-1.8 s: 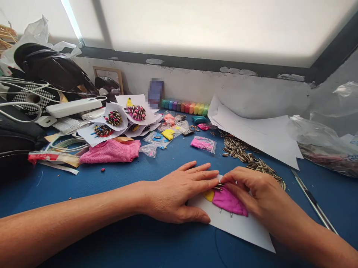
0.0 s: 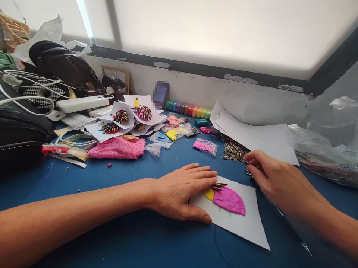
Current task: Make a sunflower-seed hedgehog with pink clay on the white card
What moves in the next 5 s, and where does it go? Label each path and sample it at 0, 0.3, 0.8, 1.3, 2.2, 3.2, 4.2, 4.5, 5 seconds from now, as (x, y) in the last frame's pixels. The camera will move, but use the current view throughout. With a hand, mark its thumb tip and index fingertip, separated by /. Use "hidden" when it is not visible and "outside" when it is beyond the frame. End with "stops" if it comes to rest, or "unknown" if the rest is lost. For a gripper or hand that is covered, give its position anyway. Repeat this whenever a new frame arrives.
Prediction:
striped sunflower seed: (246, 163) (247, 190) (246, 189) (229, 189) (223, 188) (227, 190) (227, 190) hidden hidden
striped sunflower seed: hidden hidden hidden hidden hidden hidden (256, 173) (237, 192) (222, 189)
right hand: (246, 165)/(242, 163) (246, 186)/(246, 190) (247, 186)/(242, 189) (235, 188)/(230, 192) (232, 186)/(226, 192) (261, 170)/(258, 175) (259, 171)/(257, 175) (241, 194)/(235, 196) (232, 191)/(226, 195)

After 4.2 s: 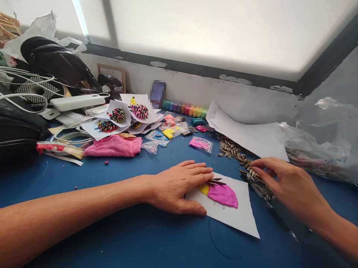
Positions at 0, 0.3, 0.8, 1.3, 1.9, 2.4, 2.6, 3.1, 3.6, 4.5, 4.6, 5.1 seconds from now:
striped sunflower seed: (249, 167) (230, 185) (217, 183) (216, 183) (217, 182) hidden hidden hidden hidden hidden hidden hidden
right hand: (251, 166)/(250, 170) (234, 187)/(228, 190) (226, 185)/(220, 189) (225, 186)/(218, 187) (228, 185)/(221, 188) (224, 185)/(212, 185) (224, 190)/(208, 184) (227, 189)/(212, 183) (244, 172)/(238, 167) (251, 174)/(248, 178) (253, 175)/(249, 177) (252, 174)/(243, 181)

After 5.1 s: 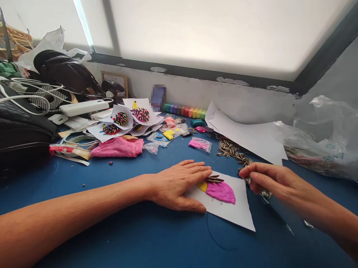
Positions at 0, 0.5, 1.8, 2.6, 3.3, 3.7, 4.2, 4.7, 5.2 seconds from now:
striped sunflower seed: (239, 173) (226, 190) (211, 182) (213, 183) (214, 183) hidden hidden hidden hidden
striped sunflower seed: hidden hidden hidden hidden hidden hidden hidden (241, 175) (222, 184)
left hand: (208, 216)/(215, 173) (208, 214)/(215, 174) (205, 213)/(217, 175) (203, 207)/(221, 180) (203, 207)/(222, 182) (204, 196)/(213, 171) (201, 196)/(212, 173) (200, 195)/(216, 173) (201, 195)/(215, 174)
right hand: (246, 170)/(239, 178) (225, 187)/(226, 196) (215, 180)/(216, 188) (217, 182)/(215, 189) (217, 182)/(215, 187) (246, 166)/(247, 172) (242, 169)/(242, 174) (244, 172)/(242, 177) (226, 182)/(221, 186)

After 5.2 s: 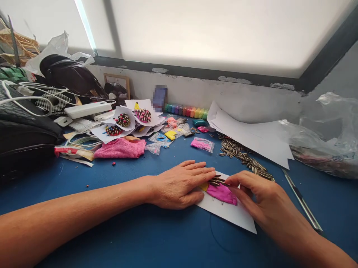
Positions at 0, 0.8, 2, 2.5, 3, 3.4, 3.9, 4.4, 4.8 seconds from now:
left hand: (203, 196)/(218, 175) (203, 196)/(221, 178) (204, 196)/(218, 176) (204, 196)/(217, 175) (203, 197)/(217, 175) (202, 197)/(218, 175) (204, 198)/(219, 175) (205, 200)/(216, 172) (208, 204)/(224, 171)
right hand: (230, 183)/(224, 187) (226, 184)/(221, 190) (254, 180)/(260, 188) (254, 177)/(257, 184) unknown

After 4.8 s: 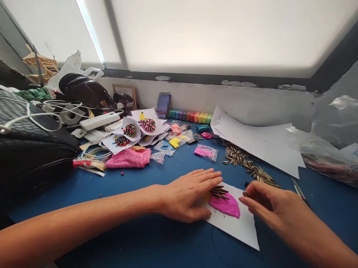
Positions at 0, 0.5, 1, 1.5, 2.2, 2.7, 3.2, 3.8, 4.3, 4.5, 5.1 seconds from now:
small clear bag of black clay: (191, 138) (191, 138) (191, 138) (191, 138) (192, 130) (206, 138) (223, 178) (226, 189) (227, 195) (237, 184) (241, 193)
left hand: (208, 216)/(225, 182) (214, 222)/(223, 181) (193, 178)/(205, 171) (196, 175)/(201, 170) (197, 137)/(197, 131) (199, 128)/(197, 126) (227, 162)/(213, 162) (234, 173)/(220, 180) (229, 186)/(225, 184) (224, 179)/(225, 166) (235, 191)/(232, 204)
right hand: (239, 194)/(247, 206) (245, 188)/(244, 189) (244, 188)/(240, 189) (249, 186)/(242, 184) (261, 189)/(244, 189) (249, 184)/(240, 181) unknown

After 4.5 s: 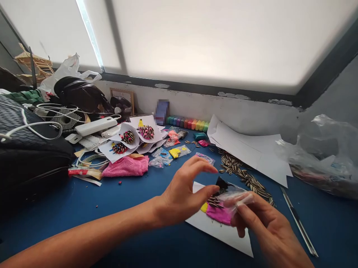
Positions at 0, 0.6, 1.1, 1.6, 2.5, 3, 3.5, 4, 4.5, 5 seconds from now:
small clear bag of black clay: (232, 194) (236, 204) (231, 204) (230, 204) (228, 206) (222, 208) (222, 209) stops
left hand: (222, 192)/(222, 178) (232, 204)/(229, 217) (236, 214)/(229, 225) (234, 195)/(218, 203) (223, 196)/(224, 196) (233, 195)/(219, 203) (226, 206)/(218, 201) (234, 206)/(221, 205) (238, 207)/(224, 200) (238, 202)/(226, 211)
right hand: (234, 201)/(230, 214) (231, 201)/(241, 225) (230, 202)/(234, 210) (239, 199)/(247, 215) (235, 203)/(233, 221) (227, 205)/(224, 215) (223, 210)/(224, 215) (224, 211)/(221, 215) (224, 210)/(222, 213) (226, 212)/(223, 211)

